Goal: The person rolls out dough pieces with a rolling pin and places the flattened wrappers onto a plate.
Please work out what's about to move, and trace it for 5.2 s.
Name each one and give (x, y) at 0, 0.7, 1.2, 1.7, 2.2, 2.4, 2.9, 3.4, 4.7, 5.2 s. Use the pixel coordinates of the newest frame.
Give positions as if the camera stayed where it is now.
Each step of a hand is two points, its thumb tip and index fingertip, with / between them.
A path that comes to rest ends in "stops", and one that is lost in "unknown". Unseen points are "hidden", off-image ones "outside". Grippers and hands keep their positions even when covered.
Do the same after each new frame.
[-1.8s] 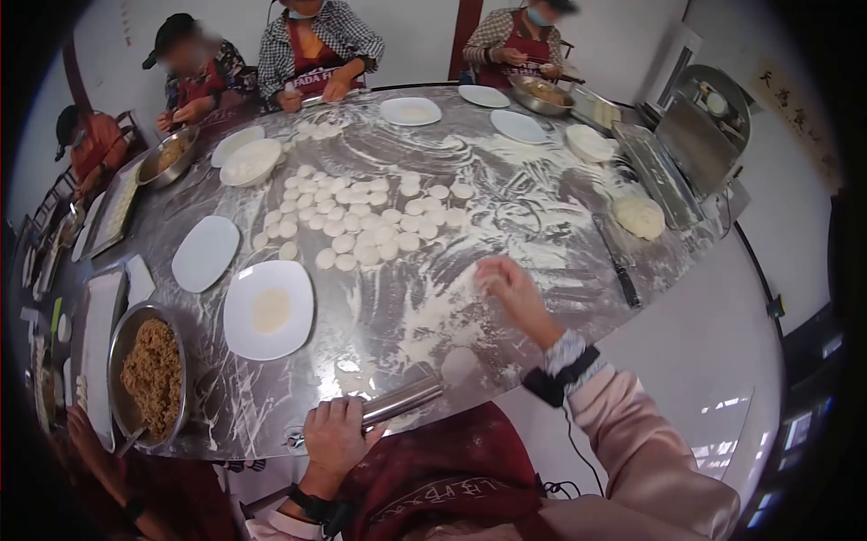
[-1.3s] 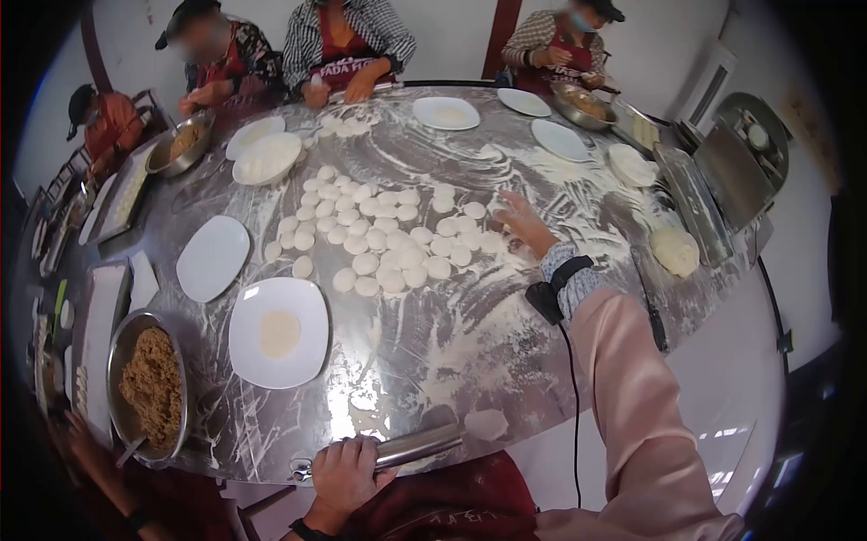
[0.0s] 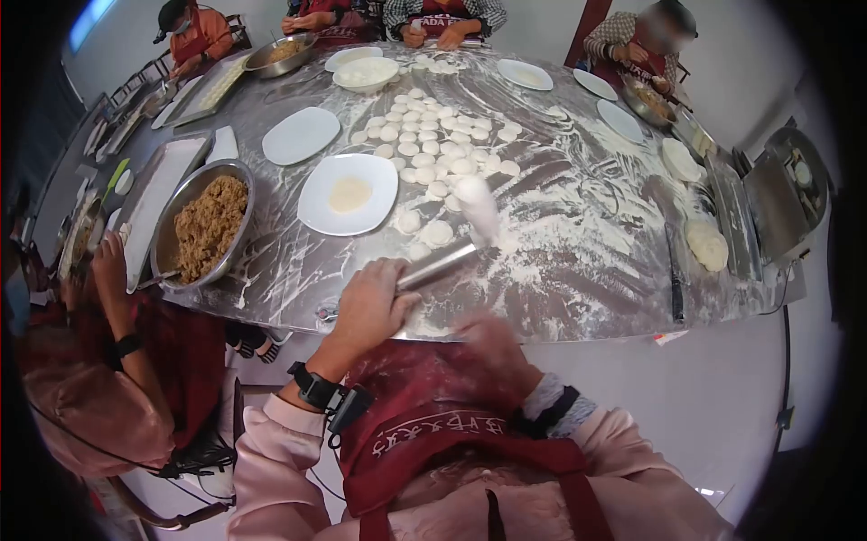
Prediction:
steel rolling pin with white handle: (417, 275) (428, 307) (431, 314) (422, 304) (424, 314) (418, 291) (417, 290) (420, 300) (422, 304) (424, 314)
round white dough piece: (423, 275) (423, 275) (436, 282) (452, 284) (457, 296) (458, 293) (463, 287) (467, 281) (461, 283) (455, 295)
left hand: (415, 295)/(401, 264) (424, 312)/(421, 288) (436, 283)/(441, 274) (457, 276)/(451, 272) (455, 278)/(451, 275) (460, 267)/(457, 263) (462, 267)/(460, 263) (459, 272)/(460, 266) (458, 276)/(455, 271) (449, 279)/(451, 276)
right hand: (467, 334)/(457, 324) (506, 265)/(498, 256) (507, 257)/(500, 259) (501, 236)/(496, 238) (507, 254)/(503, 256) (494, 209)/(490, 210) (488, 205)/(487, 208) (498, 224)/(497, 224) (503, 230)/(500, 229) (506, 250)/(504, 251)

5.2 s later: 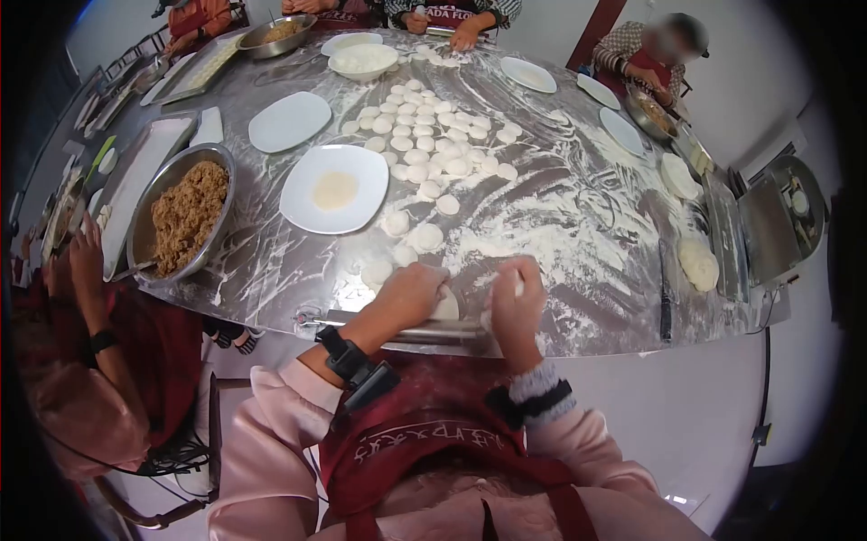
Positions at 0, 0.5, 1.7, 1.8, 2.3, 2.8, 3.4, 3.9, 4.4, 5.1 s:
steel rolling pin with white handle: (409, 326) (411, 336) (412, 327) (415, 327) (414, 334) (409, 322) (404, 301) (405, 311) (408, 324) (405, 306)
round white dough piece: (442, 304) (436, 303) (308, 186) stops
round white dough piece: (377, 270) (377, 270) (439, 293) (439, 299) (443, 308) (448, 306) (453, 296) (458, 289) (451, 302) (446, 310)
left hand: (437, 289)/(439, 286) (435, 286)/(437, 278) (437, 295)/(440, 278) (435, 295)/(438, 282) (443, 303)/(435, 298) (446, 295)/(439, 293) (450, 271)/(446, 268) (452, 280)/(449, 276) (444, 285)/(446, 279) (453, 281)/(454, 277)
right hand: (501, 264)/(498, 264) (505, 281)/(500, 281) (506, 265)/(499, 264) (504, 267)/(498, 265) (508, 277)/(501, 277) (504, 267)/(500, 266) (488, 213)/(486, 212) (495, 235)/(493, 233) (503, 267)/(500, 267) (494, 226)/(491, 225)

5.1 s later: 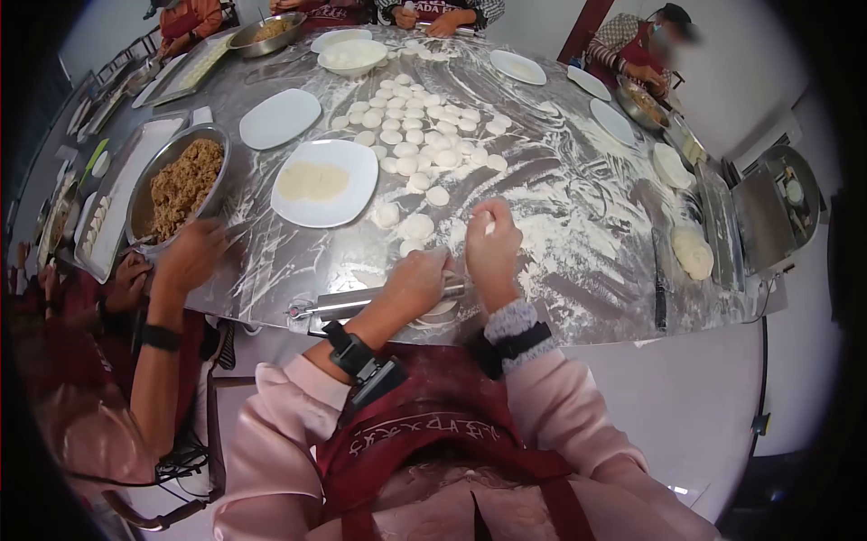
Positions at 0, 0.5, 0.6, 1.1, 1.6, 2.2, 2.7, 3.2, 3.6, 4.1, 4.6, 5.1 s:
steel rolling pin with white handle: (396, 296) (395, 298) (400, 310) (397, 318) (391, 317) (405, 326) (394, 317) (397, 324) (402, 324) (402, 322) (401, 321) (403, 312)
round white dough piece: (438, 300) (435, 304) (443, 290) (444, 295) (282, 190) stops
round white dough piece: (410, 248) (410, 248) (410, 248) (410, 248) (410, 248) (427, 294) (438, 297) (438, 302) (434, 301) (436, 298) (440, 301) (441, 292)
left hand: (444, 270)/(445, 267) (438, 269)/(443, 266) (434, 274)/(437, 272) (437, 289)/(438, 281) (374, 226)/(379, 212) (425, 291)/(422, 284) (441, 282)/(434, 278) (435, 284)/(430, 279) (431, 280)/(428, 274) (429, 285)/(426, 279) (429, 285)/(430, 279) (435, 282)/(439, 278)
right hand: (483, 214)/(480, 213) (482, 215)/(481, 214) (488, 241)/(485, 240) (496, 261)/(490, 258) (494, 257)/(489, 255) (500, 269)/(494, 265) (491, 251)/(486, 254) (493, 268)/(491, 265) (497, 272)/(493, 273) (493, 257)/(490, 256) (494, 264)/(492, 262) (492, 244)/(488, 243)

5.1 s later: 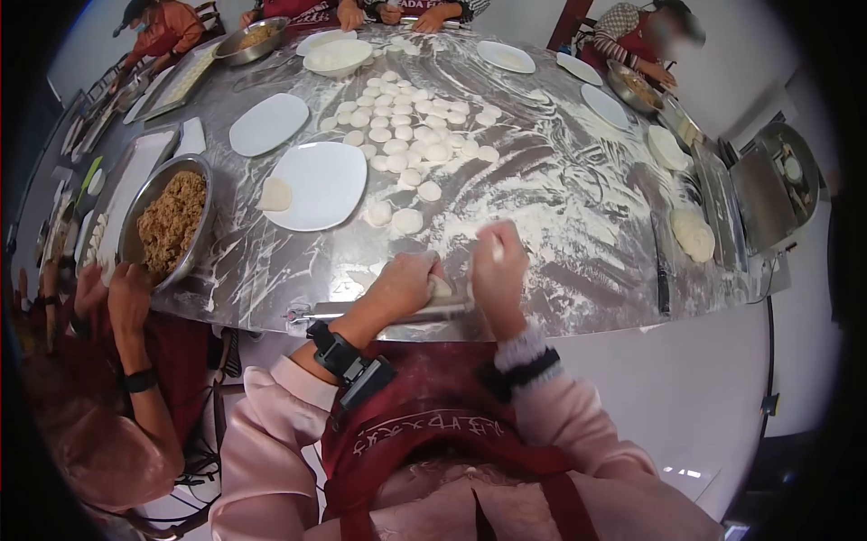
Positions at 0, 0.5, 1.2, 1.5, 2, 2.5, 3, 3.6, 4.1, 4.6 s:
steel rolling pin with white handle: (398, 311) (395, 305) (397, 309) (392, 296) (390, 299) (391, 309) (386, 325) (388, 319) (388, 319) (406, 318)
round white dough piece: (275, 195) (275, 195) (275, 195) (275, 195) (275, 195) (275, 195) (271, 195) (266, 195) (302, 171) (301, 193)
round white dough piece: (438, 288) (436, 294) (436, 288) (427, 302) (427, 306) (429, 303) (317, 182) (298, 192) (311, 173) (318, 193)
left hand: (430, 278)/(434, 274) (429, 275)/(429, 271) (430, 268)/(431, 260) (428, 267)/(429, 258) (430, 272)/(433, 263) (430, 277)/(430, 271) (297, 173)/(287, 164) (252, 195)/(244, 185) (282, 159)/(279, 137) (379, 221)/(375, 218)
right hand: (484, 237)/(481, 236) (479, 226)/(477, 226) (482, 231)/(480, 232) (474, 210)/(473, 207) (477, 212)/(476, 212) (483, 231)/(480, 230) (493, 257)/(483, 257) stops

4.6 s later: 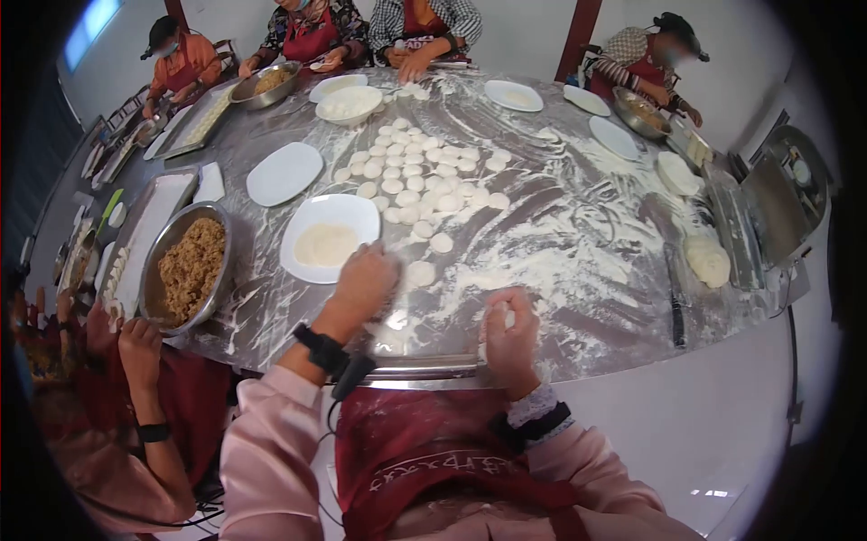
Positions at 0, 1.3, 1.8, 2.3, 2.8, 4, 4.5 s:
steel rolling pin with white handle: (417, 369) (405, 362) (407, 374) (408, 370) (405, 354) (406, 373) (404, 376)
round white dough piece: (389, 265) (452, 342) (445, 346) (449, 348) (452, 337) (446, 344) (406, 298)
left hand: (392, 274)/(388, 271) (449, 326)/(444, 322) (435, 330)/(434, 325) (437, 332)/(438, 326) (445, 326)/(447, 319) (435, 327)/(438, 320) (395, 290)/(387, 272)
right hand: (496, 306)/(491, 304) (493, 293)/(490, 292) (495, 302)/(492, 301) (495, 306)/(493, 307) (486, 276)/(484, 276) (500, 315)/(495, 314) (499, 313)/(493, 314)

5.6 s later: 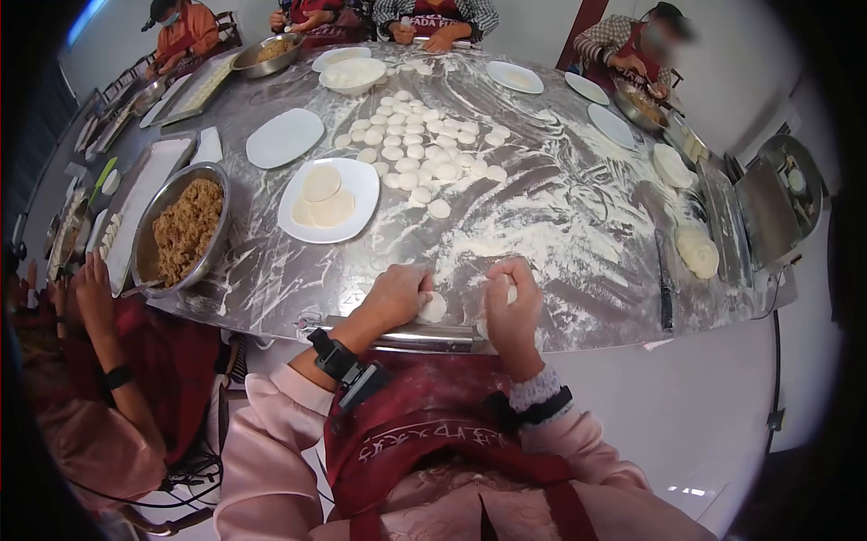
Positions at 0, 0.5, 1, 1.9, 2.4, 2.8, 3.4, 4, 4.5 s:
steel rolling pin with white handle: (409, 337) (403, 333) (402, 326) (403, 317) (402, 314) (403, 322) (399, 310) (402, 334) (405, 330)
round white dough piece: (431, 307) (435, 310) (445, 307) (451, 300) (443, 310) (448, 306) (440, 312) (438, 308) (425, 283)
left hand: (427, 295)/(423, 292) (435, 291)/(430, 287) (432, 294)/(431, 288) (439, 290)/(442, 284) (441, 288)/(446, 283) (438, 290)/(442, 287) (443, 279)/(447, 274) (430, 290)/(433, 285) (416, 271)/(418, 254)
right hand: (501, 273)/(496, 271) (495, 277)/(491, 279) (491, 264)/(490, 262) (489, 249)/(485, 247) (486, 234)/(483, 233) (490, 254)/(487, 254) (481, 228)/(480, 228) (494, 271)/(490, 270) (492, 271)/(487, 269)

